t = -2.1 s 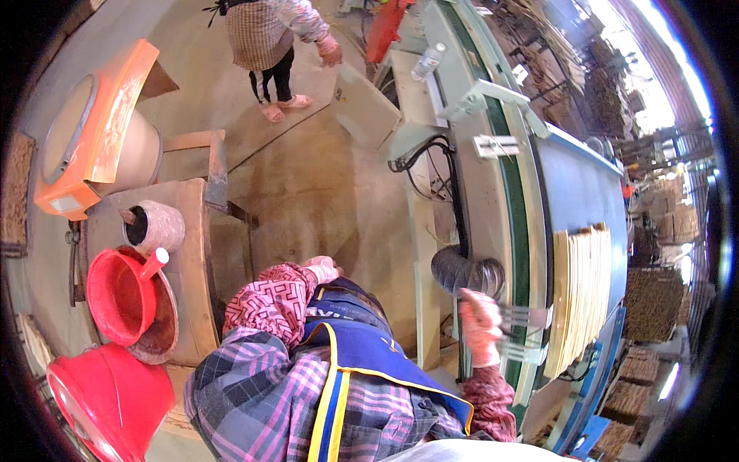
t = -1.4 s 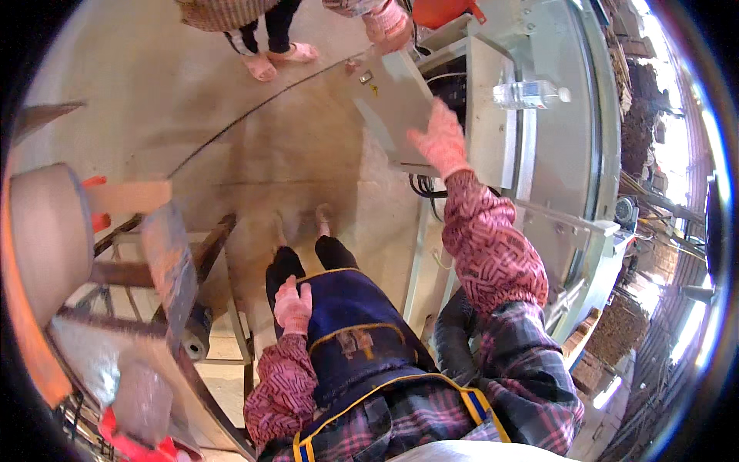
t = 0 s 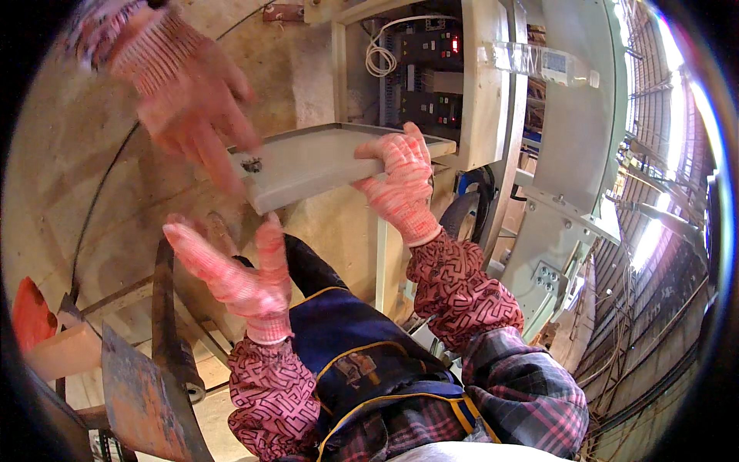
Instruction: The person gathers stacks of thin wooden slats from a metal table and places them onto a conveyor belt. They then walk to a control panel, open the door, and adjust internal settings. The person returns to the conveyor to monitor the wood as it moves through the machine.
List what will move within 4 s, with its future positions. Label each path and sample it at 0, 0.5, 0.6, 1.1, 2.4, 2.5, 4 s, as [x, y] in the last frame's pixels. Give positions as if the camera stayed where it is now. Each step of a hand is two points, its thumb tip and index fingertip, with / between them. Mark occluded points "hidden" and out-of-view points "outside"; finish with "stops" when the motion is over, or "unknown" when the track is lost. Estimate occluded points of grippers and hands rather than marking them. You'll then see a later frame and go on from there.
grey metal cabinet door: [329, 159] [337, 177] [336, 177] [334, 174] [333, 173] [333, 173] [321, 162]
left hand: [276, 225]/[189, 212] [341, 238]/[311, 219] [338, 236]/[311, 221] [330, 232]/[309, 229] [326, 231]/[308, 228] [327, 231]/[308, 227] [309, 230]/[260, 205]
right hand: [356, 178]/[364, 157] [371, 206]/[359, 192] [370, 206]/[359, 191] [363, 205]/[358, 184] [363, 203]/[355, 182] [363, 203]/[356, 181] [353, 194]/[348, 169]

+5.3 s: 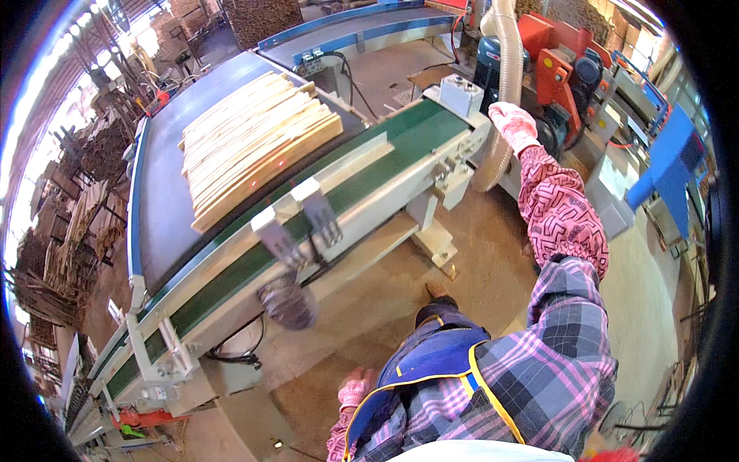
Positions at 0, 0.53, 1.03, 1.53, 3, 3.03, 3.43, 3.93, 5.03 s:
left hand: [370, 375]/[362, 370] [440, 276]/[427, 282] [417, 254]/[410, 264] [411, 267]/[403, 274] [415, 264]/[409, 271] [416, 264]/[409, 271] [416, 265]/[409, 273] [415, 267]/[409, 276] [322, 400]/[299, 376]
right hand: [486, 110]/[490, 107] [460, 88]/[456, 85] [435, 78]/[442, 74] [438, 75]/[438, 74] [444, 78]/[439, 77] [443, 78]/[439, 77] [440, 82]/[437, 79] stops

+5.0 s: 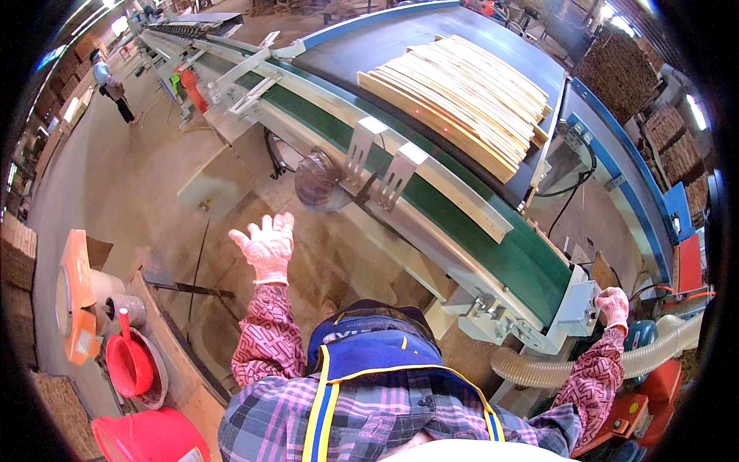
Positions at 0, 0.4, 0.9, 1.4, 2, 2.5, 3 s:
left hand: [233, 231]/[254, 208] [294, 251]/[317, 244] [309, 253]/[326, 251] [316, 258]/[332, 258] [363, 268]/[375, 272] [365, 275]/[375, 281] [264, 261]/[278, 262]
right hand: [598, 301]/[602, 298] [601, 302]/[603, 299] [603, 300]/[603, 298] [600, 302]/[599, 299] [600, 309]/[600, 307] [590, 260]/[596, 246] [346, 258]/[333, 241]

